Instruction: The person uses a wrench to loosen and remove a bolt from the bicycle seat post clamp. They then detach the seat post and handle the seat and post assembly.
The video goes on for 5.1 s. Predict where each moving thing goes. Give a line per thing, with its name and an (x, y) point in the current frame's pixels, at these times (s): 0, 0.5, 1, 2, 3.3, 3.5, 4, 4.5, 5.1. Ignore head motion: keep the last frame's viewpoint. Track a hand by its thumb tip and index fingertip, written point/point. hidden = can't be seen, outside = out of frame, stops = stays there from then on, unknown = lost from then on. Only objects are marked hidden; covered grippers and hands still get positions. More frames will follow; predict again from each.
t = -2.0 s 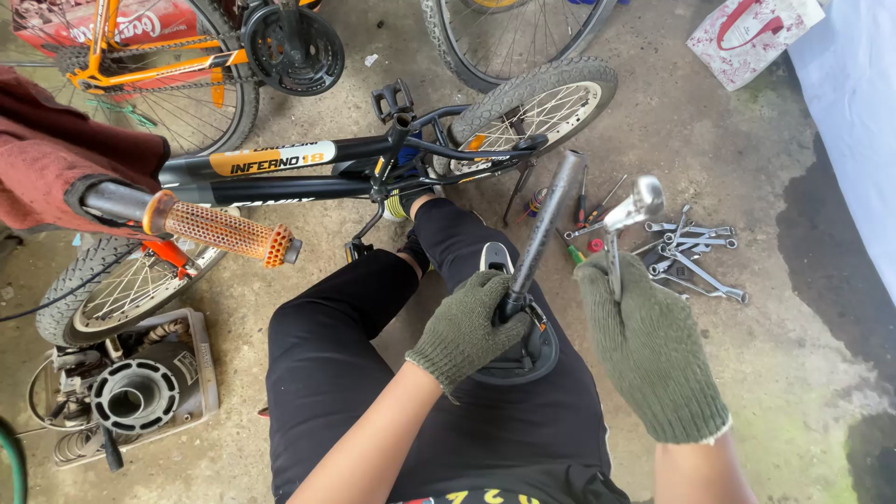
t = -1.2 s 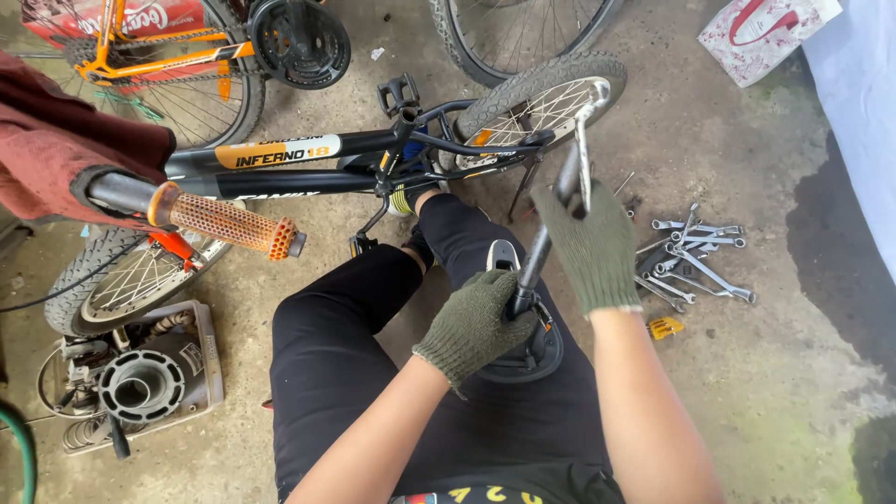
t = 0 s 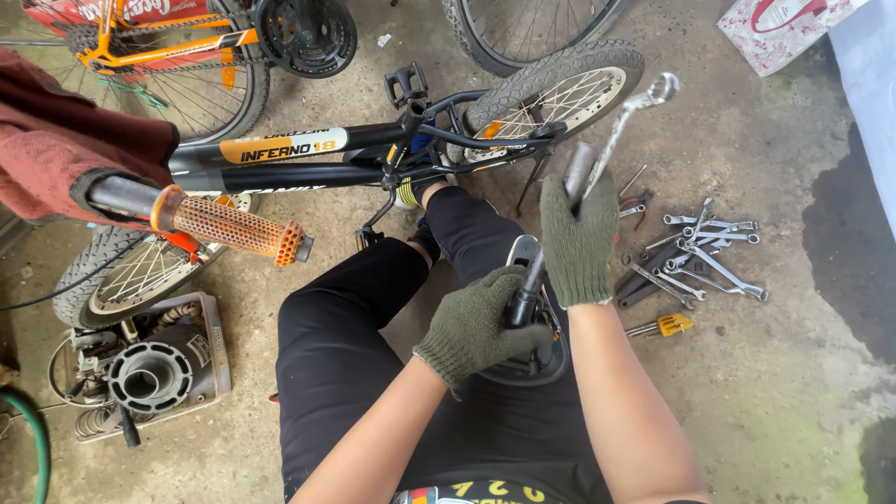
long silver offset ring wrench: (594, 175) (562, 158) (573, 163) (574, 161) (633, 196) (642, 222) (632, 234) (608, 217) (616, 266)
left hand: (549, 336)/(526, 288) (539, 303)/(516, 295) (537, 304)/(516, 294) (534, 300)/(518, 286) (514, 292)/(523, 273) (530, 275)/(525, 271) (536, 296)/(533, 274) (531, 309)/(543, 278) (523, 297)/(537, 267)
right hand: (550, 181)/(584, 165) (523, 159)/(545, 143) (543, 161)/(547, 157) (541, 144)/(540, 154) (637, 213)/(620, 199) (637, 227)/(621, 228) (614, 243)/(611, 251) (601, 220)/(590, 214) (580, 257)/(566, 242)

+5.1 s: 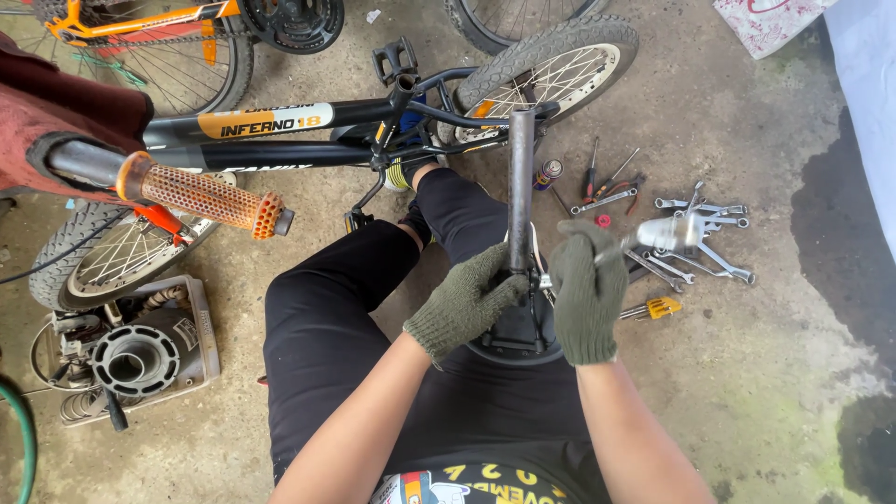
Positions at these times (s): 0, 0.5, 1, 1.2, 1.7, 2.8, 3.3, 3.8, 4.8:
long silver offset ring wrench: (609, 252) (583, 374) (632, 354) (646, 325) (603, 228) (585, 395) (538, 188) (577, 178) (607, 201)
left hand: (515, 283)/(529, 253) (529, 287)/(522, 269) (518, 292)/(516, 254) (520, 295)/(522, 252) (530, 301)/(531, 265) (522, 287)/(515, 254) (532, 306)/(517, 247) (531, 299)/(523, 248) (530, 308)/(529, 249)
right hand: (573, 243)/(559, 228) (556, 313)/(554, 290) (582, 304)/(573, 283) (578, 298)/(569, 283) (551, 260)/(565, 280) (554, 309)/(550, 288) (495, 221)/(523, 214) (545, 185)/(549, 202) (543, 216)/(554, 212)

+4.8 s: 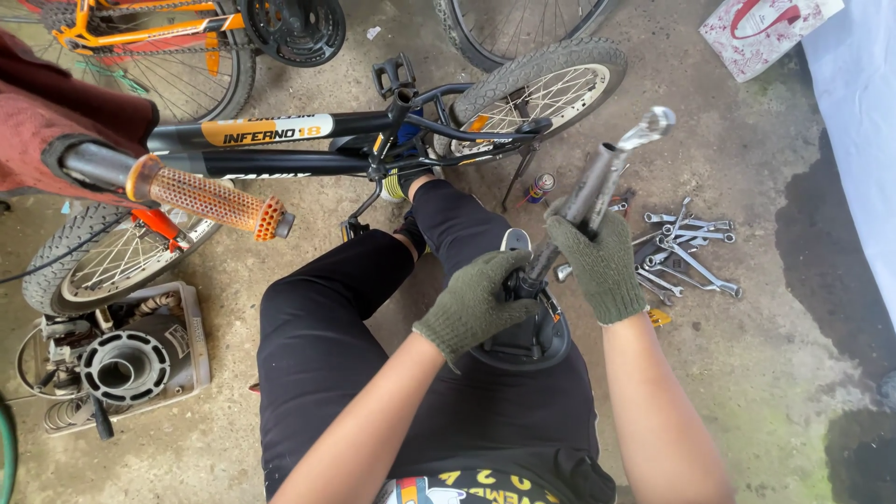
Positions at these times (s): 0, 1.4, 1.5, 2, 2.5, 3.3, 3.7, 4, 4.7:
black bicycle saddle with metal seat post: (526, 287) (511, 313) (511, 315) (509, 315) (515, 312) (509, 295) (498, 283) stops
long silver offset ring wrench: (601, 206) (584, 423) (605, 396) (638, 287) (601, 232) (585, 369) (578, 368) (583, 367) (653, 334)
left hand: (528, 310)/(526, 253) (516, 329)/(512, 278) (517, 324)/(509, 275) (513, 329)/(513, 279) (515, 328)/(514, 274) (511, 299)/(503, 267) (502, 285)/(496, 278) (510, 291)/(500, 278) (515, 304)/(508, 275)
right hand: (540, 220)/(550, 217) (512, 365)/(537, 357) (520, 344)/(550, 373) (612, 251)/(573, 245) (572, 219)/(538, 228) (546, 314)/(548, 294) (539, 329)/(540, 310) (537, 335)/(542, 310) (609, 272)/(602, 286)

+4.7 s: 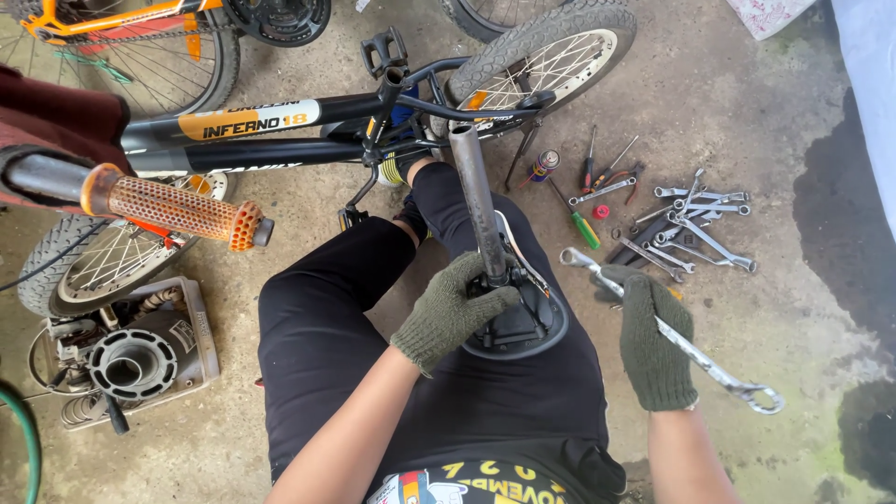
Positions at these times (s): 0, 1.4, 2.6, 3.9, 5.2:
long silver offset ring wrench: (662, 328) (593, 196) (588, 309) (601, 215) (591, 171)
right hand: (616, 263)/(608, 277) (576, 181)/(572, 213) (538, 267)/(532, 265) (571, 209)/(566, 254) (557, 168)/(553, 192)

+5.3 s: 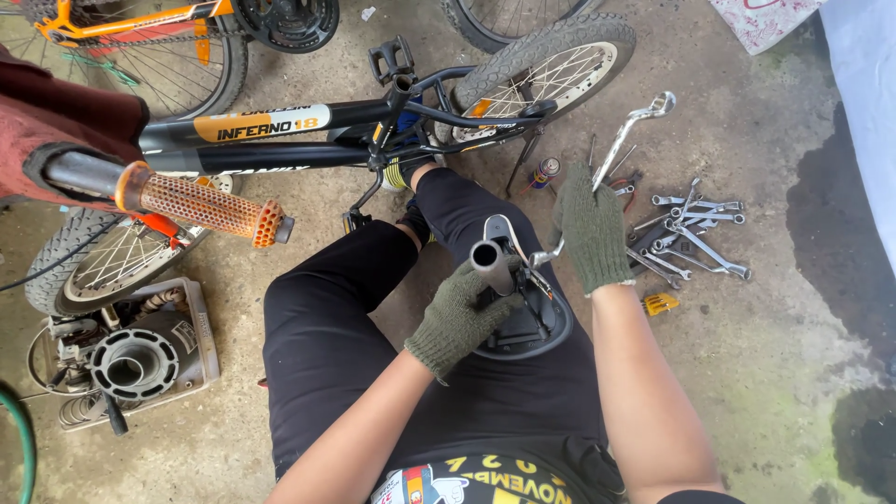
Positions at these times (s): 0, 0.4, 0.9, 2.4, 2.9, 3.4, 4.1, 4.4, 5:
long silver offset ring wrench: (596, 182) (578, 185) (570, 187) (576, 364) (630, 340) (554, 263) (564, 262) (553, 267) (550, 266)
left hand: (518, 300)/(514, 268) (529, 304)/(519, 263) (519, 300)/(515, 263) (521, 283)/(516, 262) (525, 290)/(517, 262) (508, 284)/(514, 245) (521, 306)/(517, 272) (519, 311)/(522, 262) (522, 306)/(521, 266)
right hand: (571, 185)/(567, 214) (561, 171)/(540, 213) (555, 173)/(542, 213) (539, 309)/(540, 278) (593, 283)/(585, 266) (535, 277)/(553, 284) (530, 287)/(562, 291) (536, 284)/(565, 293) (539, 280)/(550, 273)

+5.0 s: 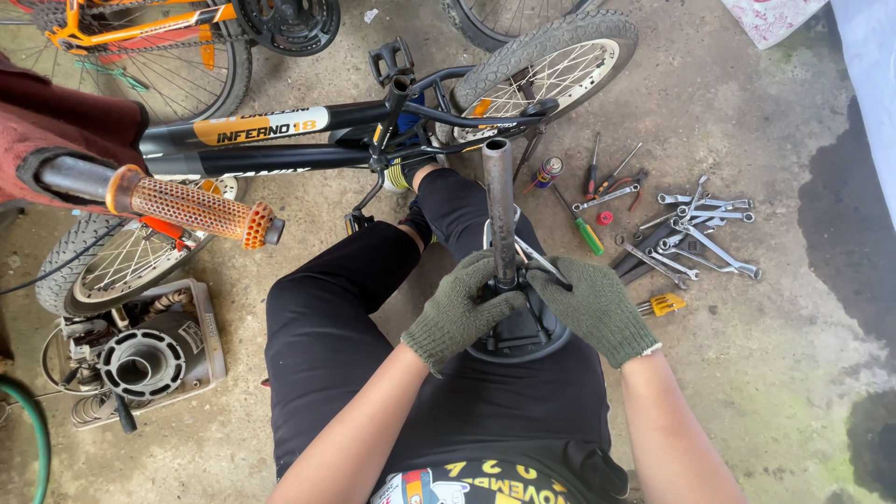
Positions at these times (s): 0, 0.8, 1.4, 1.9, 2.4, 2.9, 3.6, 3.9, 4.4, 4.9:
left hand: (518, 307)/(517, 266) (517, 296)/(513, 243) (525, 300)/(517, 263) (528, 299)/(516, 262) (533, 300)/(519, 261) (529, 297)/(517, 262) (529, 303)/(517, 271) (526, 304)/(516, 272) (526, 305)/(517, 273) (514, 289)/(517, 252)
right hand: (536, 281)/(548, 273) (534, 275)/(555, 291) (521, 282)/(548, 285) (534, 282)/(541, 271) (534, 283)/(548, 275) (531, 284)/(543, 269) stops

